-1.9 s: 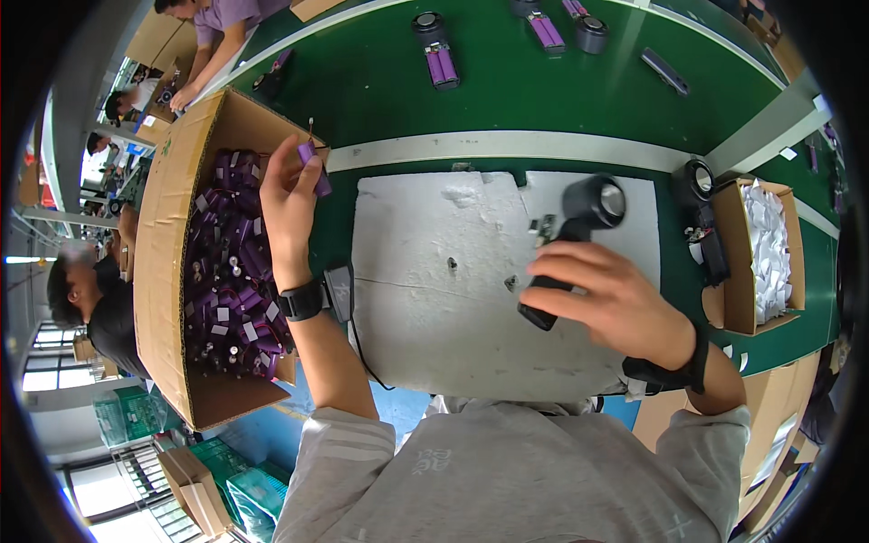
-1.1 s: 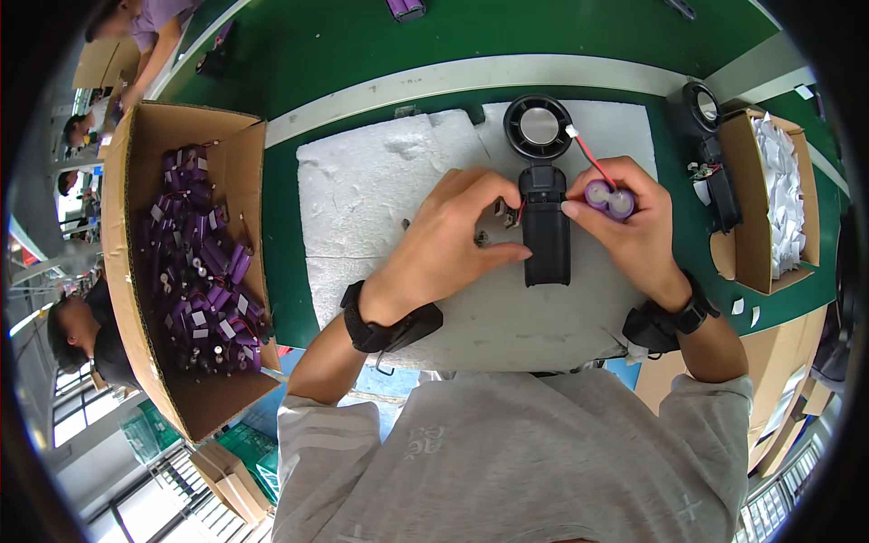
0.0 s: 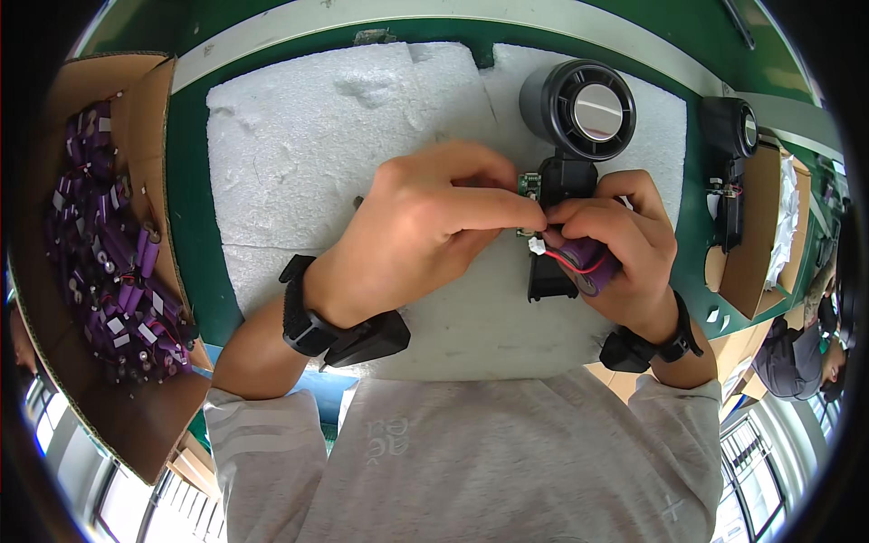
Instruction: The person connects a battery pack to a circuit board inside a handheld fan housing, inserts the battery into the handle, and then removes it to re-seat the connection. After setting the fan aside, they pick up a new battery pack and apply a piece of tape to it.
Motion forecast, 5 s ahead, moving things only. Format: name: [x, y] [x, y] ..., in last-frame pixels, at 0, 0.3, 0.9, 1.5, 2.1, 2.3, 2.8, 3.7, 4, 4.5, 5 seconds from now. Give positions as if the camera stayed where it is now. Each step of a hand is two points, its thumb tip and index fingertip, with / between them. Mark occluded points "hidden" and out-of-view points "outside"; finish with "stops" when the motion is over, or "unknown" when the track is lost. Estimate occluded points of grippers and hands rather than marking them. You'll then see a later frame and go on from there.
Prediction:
purple battery pack with red lead: [587, 261] [584, 264] [647, 257] [623, 268] [614, 266] [617, 260] [612, 256] [619, 248] [614, 255] [609, 246] [612, 240]
small green circuit board: [530, 186] [546, 197] [512, 220] [512, 218] [504, 210] [503, 201] [524, 196] [539, 194] [545, 195] [558, 210] [570, 205]
left hand: [479, 217]/[528, 216] [503, 243]/[554, 234] [513, 242]/[528, 224] [524, 245]/[540, 220] [509, 238]/[523, 218] [507, 237]/[519, 210] [515, 242]/[547, 177] [509, 226]/[545, 191] [508, 219]/[550, 191] [512, 217]/[565, 192] [513, 212]/[556, 196]
right hand: [559, 237]/[565, 223] [558, 241]/[562, 224] [590, 242]/[608, 228] [572, 243]/[572, 229] [568, 243]/[568, 229] [565, 243]/[566, 228] [559, 244]/[562, 234] [567, 238]/[566, 230] [562, 236]/[568, 231] [552, 225]/[577, 192] [559, 219]/[580, 177]

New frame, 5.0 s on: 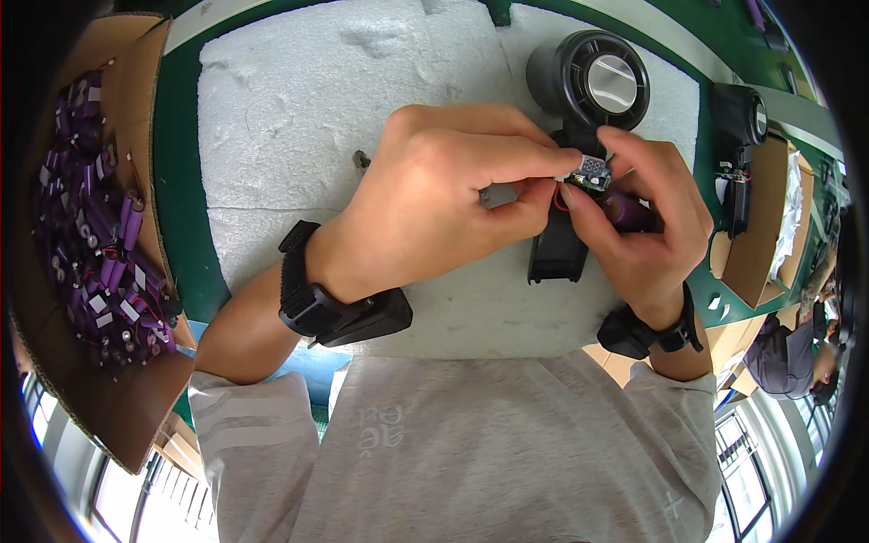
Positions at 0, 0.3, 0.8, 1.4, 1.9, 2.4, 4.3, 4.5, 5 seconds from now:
black handheld fan housing: [577, 149] [577, 149] [577, 151] [576, 150] [580, 151] [580, 150] [541, 118] stops
purple battery pack with red lead: [627, 212] [624, 208] [634, 208] [633, 207] [640, 206] [639, 204] [598, 171] stops
small green circuit board: [585, 172] [588, 171] [581, 164] [581, 170] [573, 175] [574, 171] [538, 145] [540, 142] [532, 138]
left hand: [524, 176]/[573, 159] [526, 174]/[573, 159] [534, 187]/[577, 142] [540, 195]/[577, 149] [540, 193]/[563, 151] [541, 192]/[559, 151] [496, 153]/[546, 129] [501, 154]/[551, 130] [494, 155]/[543, 125]
right hand: [570, 188]/[597, 143] [578, 185]/[592, 141] [576, 181]/[592, 147] [592, 183]/[598, 160] [585, 184]/[594, 165] [588, 181]/[598, 162] [606, 202]/[618, 193] [612, 194]/[628, 183] [605, 203]/[614, 198]

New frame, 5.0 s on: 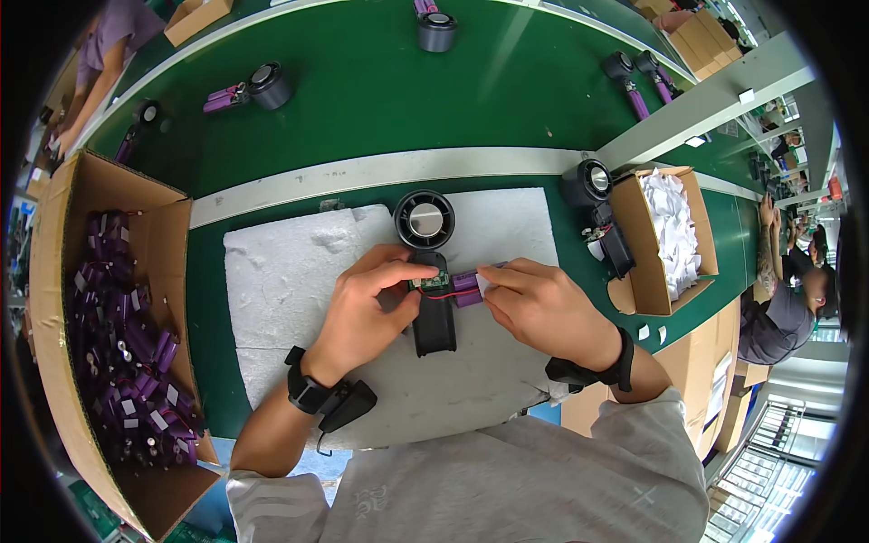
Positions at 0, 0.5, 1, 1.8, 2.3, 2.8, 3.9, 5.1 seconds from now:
black handheld fan housing: [429, 267] [422, 271] [436, 269] [447, 272] [450, 272] [453, 271] [453, 274] [527, 76]
purple battery pack with red lead: [474, 286] [475, 286] [482, 283] [490, 348] [483, 347] [453, 339] [449, 329] [524, 93]
small green circuit board: [430, 281] [428, 281] [432, 280] [445, 287] [453, 285] [454, 283] [443, 291] hidden
white tape backing paper: [485, 282] [485, 280] [652, 189] hidden hidden hidden hidden hidden
left hand: [412, 298]/[433, 271] [409, 296]/[430, 270] [411, 297]/[432, 270] [417, 304]/[437, 273] [427, 307]/[440, 273] [419, 307]/[440, 273] [428, 323]/[437, 274] [406, 271]/[406, 232]
right hand: [496, 304]/[499, 298] [501, 294]/[502, 290] [630, 221]/[632, 205] [517, 377]/[458, 303] [506, 392]/[462, 311] [463, 368]/[451, 326] [458, 356]/[439, 306] [468, 247]/[461, 170]

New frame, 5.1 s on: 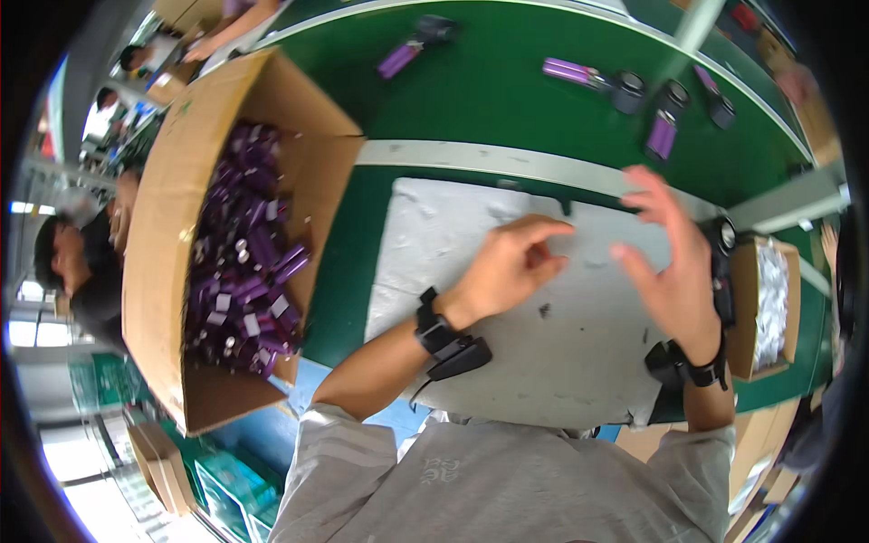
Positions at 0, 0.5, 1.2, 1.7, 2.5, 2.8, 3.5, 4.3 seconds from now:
second black handheld fan housing: [724, 265] [724, 265] [719, 252] [628, 266] [628, 266] [628, 266] [612, 269] [612, 273]
second purple battery pack with red lead: hidden hidden hidden hidden [637, 314] [650, 280] [631, 314] [626, 317]
second small green circuit board: [706, 282] [706, 282] [694, 267] [598, 277] [598, 277] [598, 277] [592, 291] [587, 298]
left hand: [553, 264]/[564, 230] [488, 217]/[492, 191] [308, 251]/[299, 226] [264, 236]/[255, 214] [624, 272]/[619, 235] [593, 276]/[599, 245] [586, 300]/[602, 284] [569, 303]/[597, 289]
right hand: [622, 255]/[637, 188] [655, 538]/outside [707, 235]/[719, 189] [612, 457]/[624, 444] [646, 342]/[672, 272] [623, 292]/[640, 269] [605, 303]/[615, 291] [606, 312]/[608, 296]

